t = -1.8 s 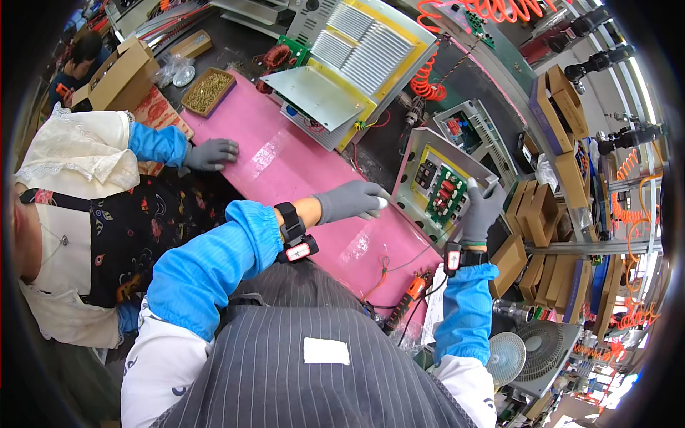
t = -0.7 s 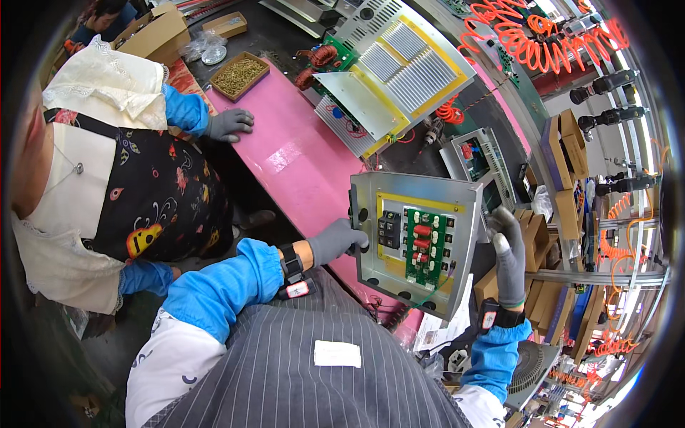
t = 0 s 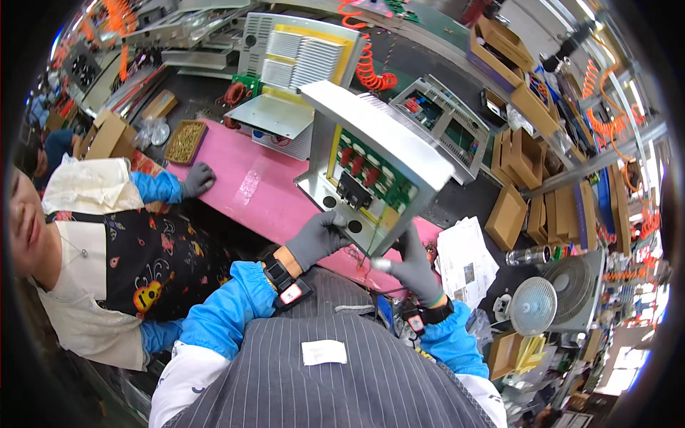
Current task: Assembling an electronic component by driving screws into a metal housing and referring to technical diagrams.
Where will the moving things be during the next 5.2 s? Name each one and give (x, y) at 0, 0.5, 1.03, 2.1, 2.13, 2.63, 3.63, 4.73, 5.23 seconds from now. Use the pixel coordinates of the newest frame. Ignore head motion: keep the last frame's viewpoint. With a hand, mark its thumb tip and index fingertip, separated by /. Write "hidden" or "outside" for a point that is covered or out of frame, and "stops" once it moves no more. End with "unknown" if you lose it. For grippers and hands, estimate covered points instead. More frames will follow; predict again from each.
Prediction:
metal housing with green circuit board: (369, 168) (377, 176) (394, 189) (421, 190) (431, 184) (410, 190) stops
left hand: (340, 220)/(349, 215) (343, 228)/(350, 226) (368, 226)/(381, 230) (238, 336)/(245, 333) (242, 337)/(249, 335) (237, 353)/(241, 352) (237, 330)/(243, 327) (310, 321)/(322, 312) (280, 338)/(291, 332)
right hand: (375, 267)/(391, 221) (396, 249)/(446, 191) (434, 183)/(465, 151) (453, 195)/(446, 193) (460, 196)/(454, 193) (361, 181)/(365, 164) (314, 148)/(309, 126) (344, 336)/(345, 336) (320, 382)/(321, 379)

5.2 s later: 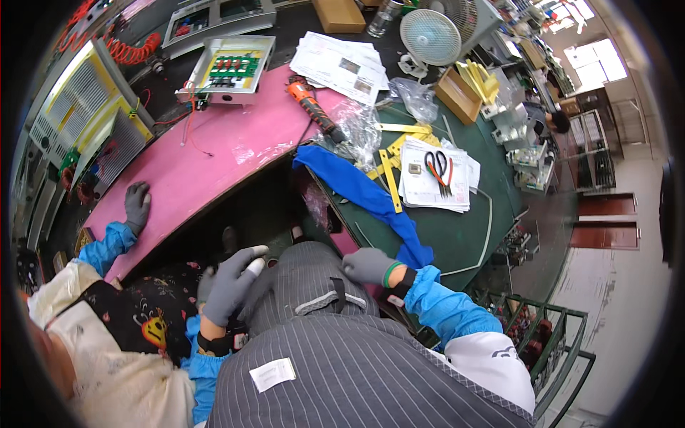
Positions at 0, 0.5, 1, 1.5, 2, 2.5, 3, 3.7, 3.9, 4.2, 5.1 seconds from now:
yellow insulating strip: (391, 180) (391, 180) (405, 186) (323, 119) (283, 117) (165, 133) (99, 154) (111, 168) (114, 169) (137, 141) (367, 154)
left hand: (260, 265)/(264, 252) (275, 241)/(277, 230) (244, 215)/(246, 206) (208, 179)/(217, 172) (206, 165)/(216, 160) (148, 142)/(164, 134) (82, 179)/(90, 169) (89, 184)/(95, 184) (88, 184)/(95, 184) (99, 177)/(106, 179) (245, 153)/(251, 154)
right hand: (351, 264)/(351, 262) (387, 183)/(391, 174) (409, 167)/(414, 169) (352, 141)/(344, 127) (313, 135)/(307, 122) (199, 135)/(198, 121) (114, 134)/(107, 124) (129, 139)/(108, 147) (130, 138)/(108, 147) (133, 108)/(128, 107) (377, 180)/(377, 179)

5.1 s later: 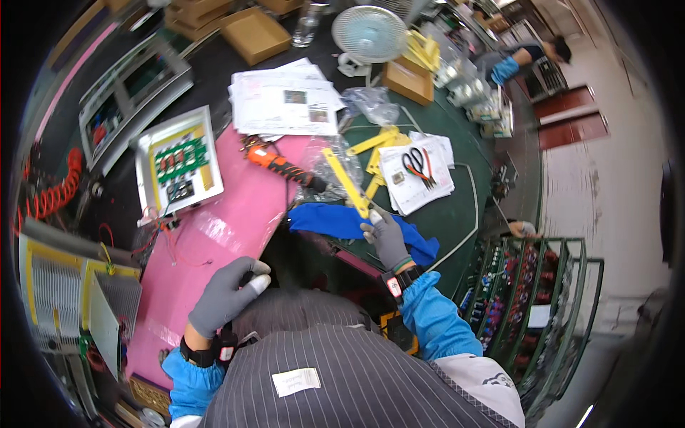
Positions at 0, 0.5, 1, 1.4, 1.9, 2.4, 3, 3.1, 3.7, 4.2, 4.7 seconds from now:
yellow insulating strip: (345, 182) (314, 161) (314, 161) (314, 161) hidden hidden hidden hidden hidden hidden hidden
left hand: (265, 281)/(266, 273) (475, 258)/(467, 240) (576, 154)/(579, 156) (533, 230)/(530, 232) (452, 401)/(449, 397) outside outside outside (485, 367)/(483, 364) (465, 350)/(462, 349) (525, 292)/(521, 291)
right hand: (373, 214)/(369, 209) (381, 307)/(377, 301) (381, 361)/(380, 358) (381, 365)/(375, 362) (380, 401)/(376, 399) (391, 427)/(388, 425) (436, 421)/(433, 419) (442, 416)/(439, 414) (482, 389)/(480, 387) (501, 356)/(499, 355) (514, 312)/(513, 313)

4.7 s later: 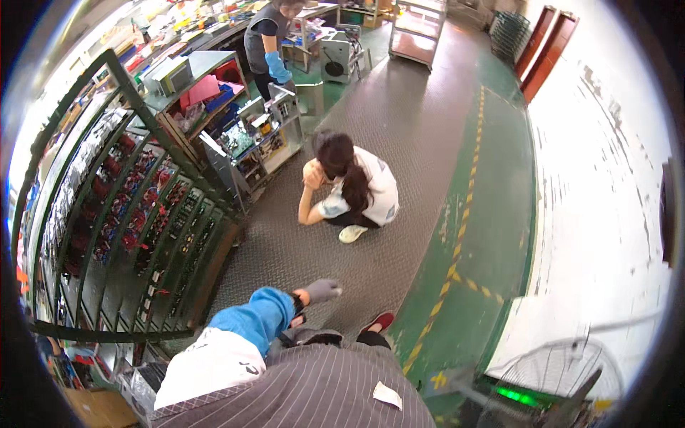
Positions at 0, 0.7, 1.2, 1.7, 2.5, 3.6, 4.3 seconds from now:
technical diagram sheet: hidden hidden hidden (328, 5) (328, 5) (319, 11) (349, 0)
left hand: (339, 294)/(338, 292) (389, 211)/(388, 211) (406, 96)/(402, 102) (382, 78)/(378, 78) (363, 9)/(363, 11) (324, 13)/(326, 13) outside/(352, 4)
right hand: (388, 362)/(391, 364) (492, 196)/(490, 198) (452, 74)/(450, 74) (417, 11)/(414, 11) outside (318, 10)/(319, 12) (323, 9)/(323, 10)

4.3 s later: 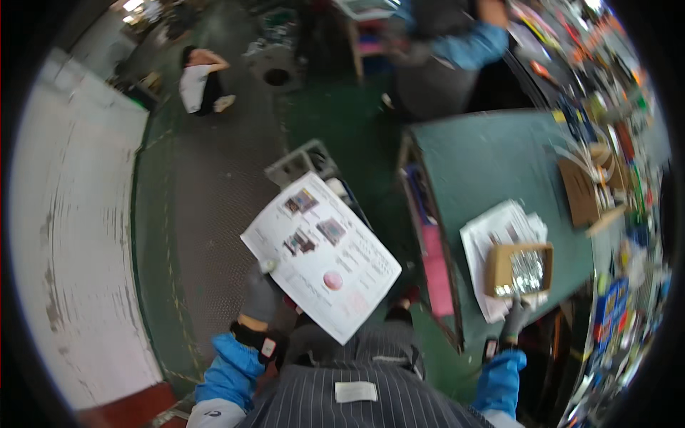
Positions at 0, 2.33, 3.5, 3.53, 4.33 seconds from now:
technical diagram sheet: (319, 257) (164, 40) (185, 14) (187, 12) outside
left hand: (274, 264)/(290, 243) (149, 123)/(149, 125) (166, 53)/(165, 56) (167, 51)/(166, 53) outside
right hand: (514, 294)/(513, 296) (166, 50)/(166, 50) (191, 11)/(193, 12) (194, 8)/(196, 9) outside

